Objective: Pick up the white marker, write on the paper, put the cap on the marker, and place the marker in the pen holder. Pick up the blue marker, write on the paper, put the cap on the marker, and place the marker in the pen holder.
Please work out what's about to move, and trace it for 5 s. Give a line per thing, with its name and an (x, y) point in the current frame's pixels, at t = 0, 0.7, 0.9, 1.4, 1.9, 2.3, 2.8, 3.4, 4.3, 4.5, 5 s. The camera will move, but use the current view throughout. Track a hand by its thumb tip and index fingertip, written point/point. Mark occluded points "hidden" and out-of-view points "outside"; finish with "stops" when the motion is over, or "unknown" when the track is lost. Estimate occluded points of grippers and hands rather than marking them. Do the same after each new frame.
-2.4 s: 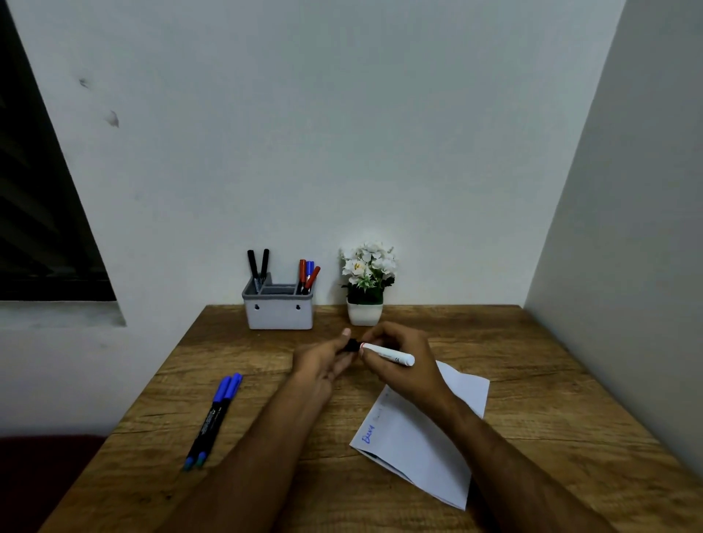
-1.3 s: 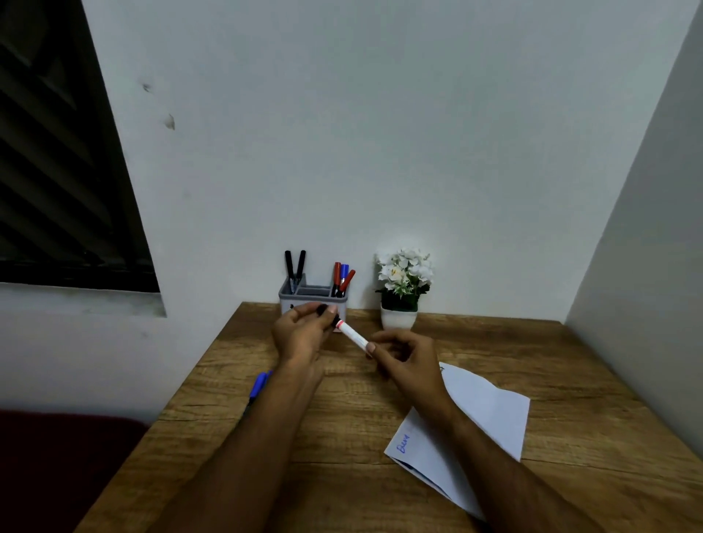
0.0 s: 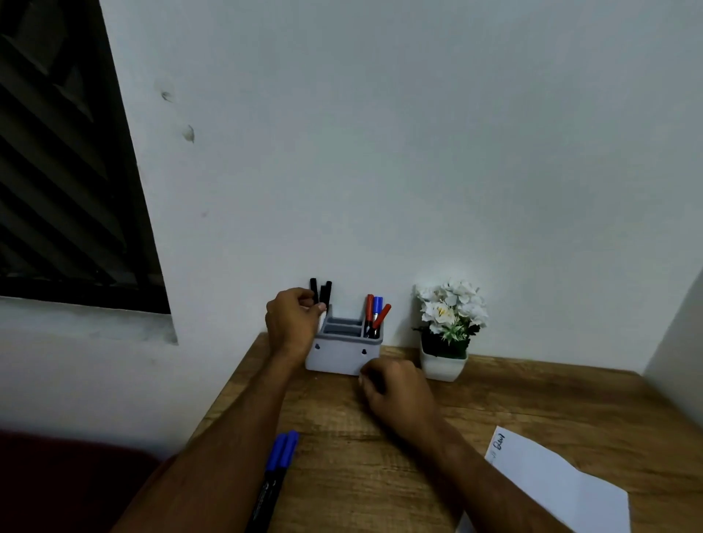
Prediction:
blue marker with black barrel: (277, 484) (277, 484) (277, 484) (294, 484) (411, 428) (446, 418) (470, 450) (488, 446) (581, 449) (561, 464) (532, 480)
blue marker cap: (289, 449) (289, 449) (289, 449) (319, 450) (394, 405) (419, 400) (349, 366) (410, 421) stops
folded white paper: (549, 495) (549, 495) (549, 495) (549, 495) (549, 495) (549, 495) (549, 495) (549, 495) outside outside outside
left hand: (324, 303)/(311, 293) (317, 411)/(296, 403) (321, 447)/(298, 421) (340, 434)/(339, 416) (390, 395)/(392, 388) (415, 381)/(421, 391) (343, 349)/(351, 346) (427, 427)/(415, 407) (466, 497)/(481, 452) (465, 492)/(479, 445) (467, 495)/(479, 451)
right hand: (361, 374)/(357, 368) (360, 407)/(353, 405) (361, 414)/(356, 409) (379, 421)/(373, 413) (394, 408)/(393, 425) (419, 404)/(423, 430) (462, 429)/(465, 460) (470, 413)/(465, 429) (543, 438)/(532, 438) (525, 466)/(517, 460) (499, 494)/(491, 496)

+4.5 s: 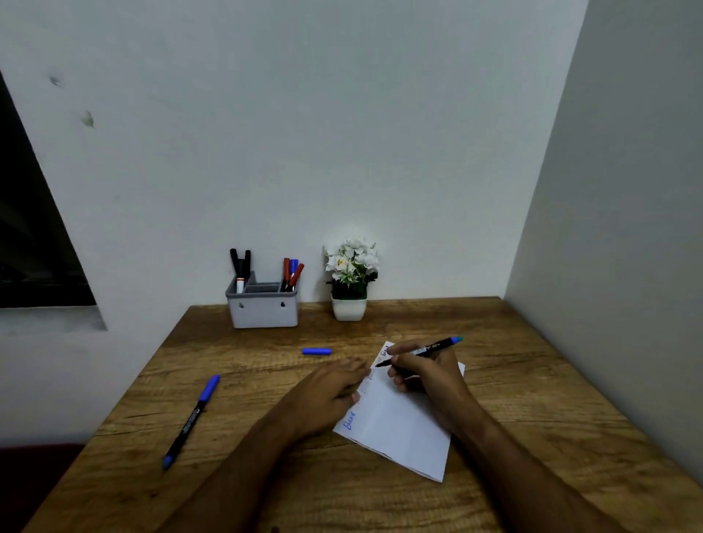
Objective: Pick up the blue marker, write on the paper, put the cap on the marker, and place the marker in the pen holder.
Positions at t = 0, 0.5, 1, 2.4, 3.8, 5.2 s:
blue marker with black barrel: (420, 353) (399, 365) (398, 386) (397, 390) (401, 381) (390, 333)
blue marker cap: (316, 352) (316, 352) (316, 352) (316, 352) (316, 352) (323, 322)
left hand: (359, 389)/(371, 356) (359, 389)/(371, 360) (359, 389)/(370, 362) (359, 388)/(370, 362) (359, 389)/(369, 363) (326, 325)/(327, 318)
right hand: (397, 359)/(391, 357) (377, 380)/(370, 381) (373, 405)/(366, 409) (371, 408)/(366, 415) (377, 395)/(366, 402) (361, 340)/(359, 339)

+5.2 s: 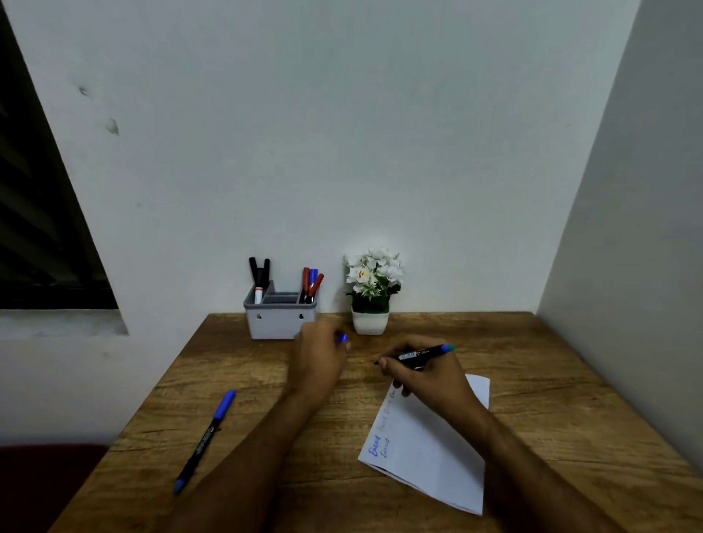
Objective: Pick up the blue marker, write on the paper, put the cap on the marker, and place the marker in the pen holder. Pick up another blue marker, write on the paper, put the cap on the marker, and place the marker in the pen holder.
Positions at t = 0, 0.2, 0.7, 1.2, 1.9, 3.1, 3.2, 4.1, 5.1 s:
blue marker with black barrel: (415, 355) (414, 361) (415, 368) (404, 355) (301, 306) (308, 292) stops
blue marker with black barrel: (205, 440) (205, 440) (205, 440) (205, 440) hidden hidden hidden (280, 400) (367, 378)
blue marker cap: (343, 337) (355, 348) (369, 357) (370, 353) (281, 279) (309, 273) stops
blue marker cap: (224, 404) (224, 404) (224, 404) (224, 404) hidden hidden hidden (279, 361) (325, 354)
left hand: (346, 341)/(347, 334) (353, 348)/(352, 343) (365, 361)/(366, 352) (371, 361)/(369, 349) (295, 291)/(279, 274) (285, 303)/(278, 292) (278, 326)/(271, 314) (283, 362)/(282, 357) (335, 358)/(326, 348)
right hand: (383, 361)/(382, 359) (387, 353)/(379, 350) (391, 359)/(387, 351) (377, 345)/(383, 359) (329, 351)/(327, 345) (319, 348)/(314, 343) (316, 353)/(311, 348) (294, 367)/(298, 377) (363, 357)/(354, 374)

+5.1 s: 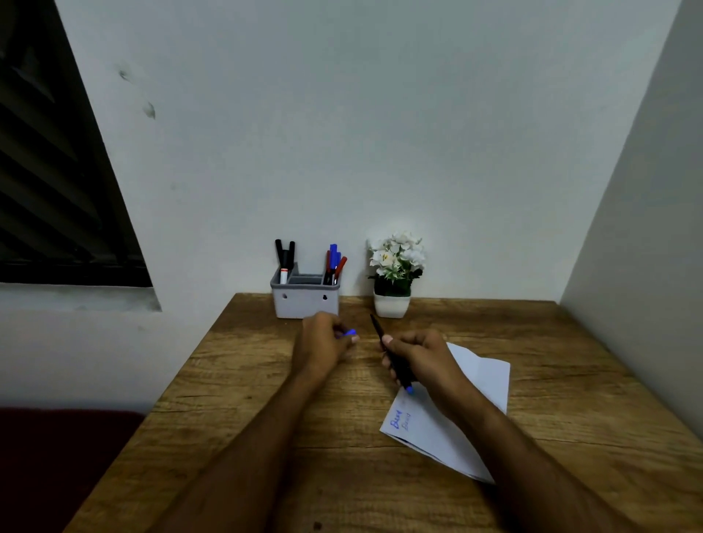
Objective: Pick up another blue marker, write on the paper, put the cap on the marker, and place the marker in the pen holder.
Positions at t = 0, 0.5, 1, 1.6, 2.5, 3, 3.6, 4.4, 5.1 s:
blue marker with black barrel: (392, 354) (413, 356) (461, 332) (448, 374) (441, 385) (441, 383) (442, 378) stops
blue marker cap: (348, 333) (362, 346) stops
left hand: (357, 338)/(348, 328) (375, 345)/(378, 335) (400, 392)/(406, 358) (398, 394)/(411, 365) stops
right hand: (386, 336)/(377, 352) (404, 339)/(404, 323) (448, 343)/(442, 346) (429, 381)/(428, 382) (419, 402)/(410, 402) (420, 400)/(411, 403) (422, 393)/(416, 397) (425, 393)/(418, 395) (422, 385)/(415, 388)

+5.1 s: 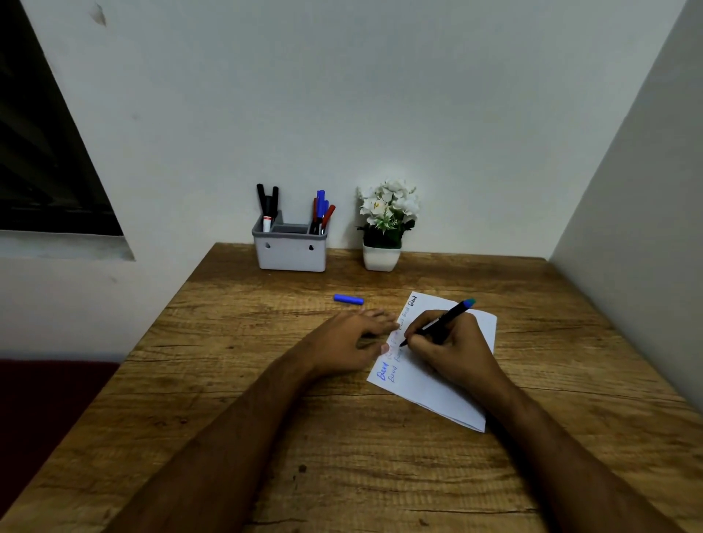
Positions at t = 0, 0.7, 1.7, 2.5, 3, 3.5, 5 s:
blue marker with black barrel: (437, 323) (444, 303) (416, 298) (414, 286) (401, 290) (326, 261) (266, 213)
blue marker cap: (348, 299) hidden (361, 286) (379, 280) (371, 275) (308, 234) (267, 199)
left hand: (386, 345)/(399, 318) (380, 310)/(391, 295) (353, 285)/(356, 280) (378, 279)/(379, 277) (373, 284)/(374, 274) (324, 250)/(319, 240) (261, 215)/(260, 204)
right hand: (411, 336)/(404, 338) (415, 313)/(411, 313) (394, 292)/(384, 283) (384, 281)/(396, 287) (378, 282)/(385, 284) (326, 277)/(328, 283) (341, 273)/(335, 272)

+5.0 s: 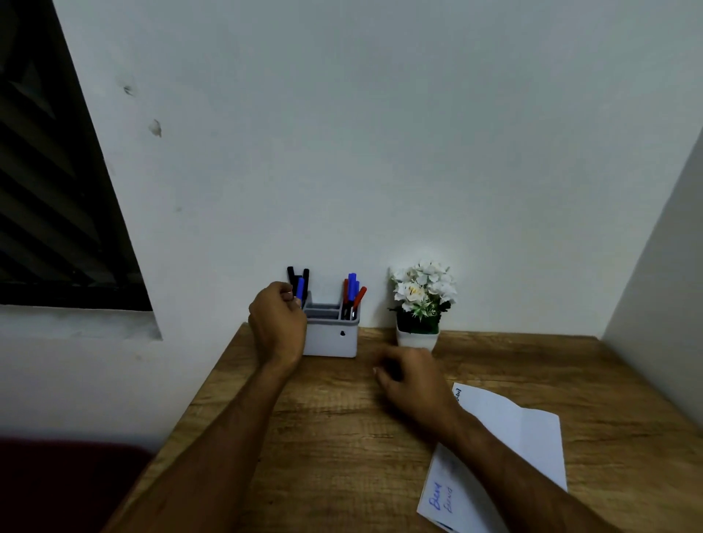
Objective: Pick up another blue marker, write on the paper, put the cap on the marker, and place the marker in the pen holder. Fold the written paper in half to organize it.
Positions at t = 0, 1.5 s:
folded white paper: (497, 462) (447, 457)
left hand: (293, 303)/(291, 291) (393, 431)/(379, 399)
right hand: (377, 366)/(370, 364) (483, 446)/(498, 446)

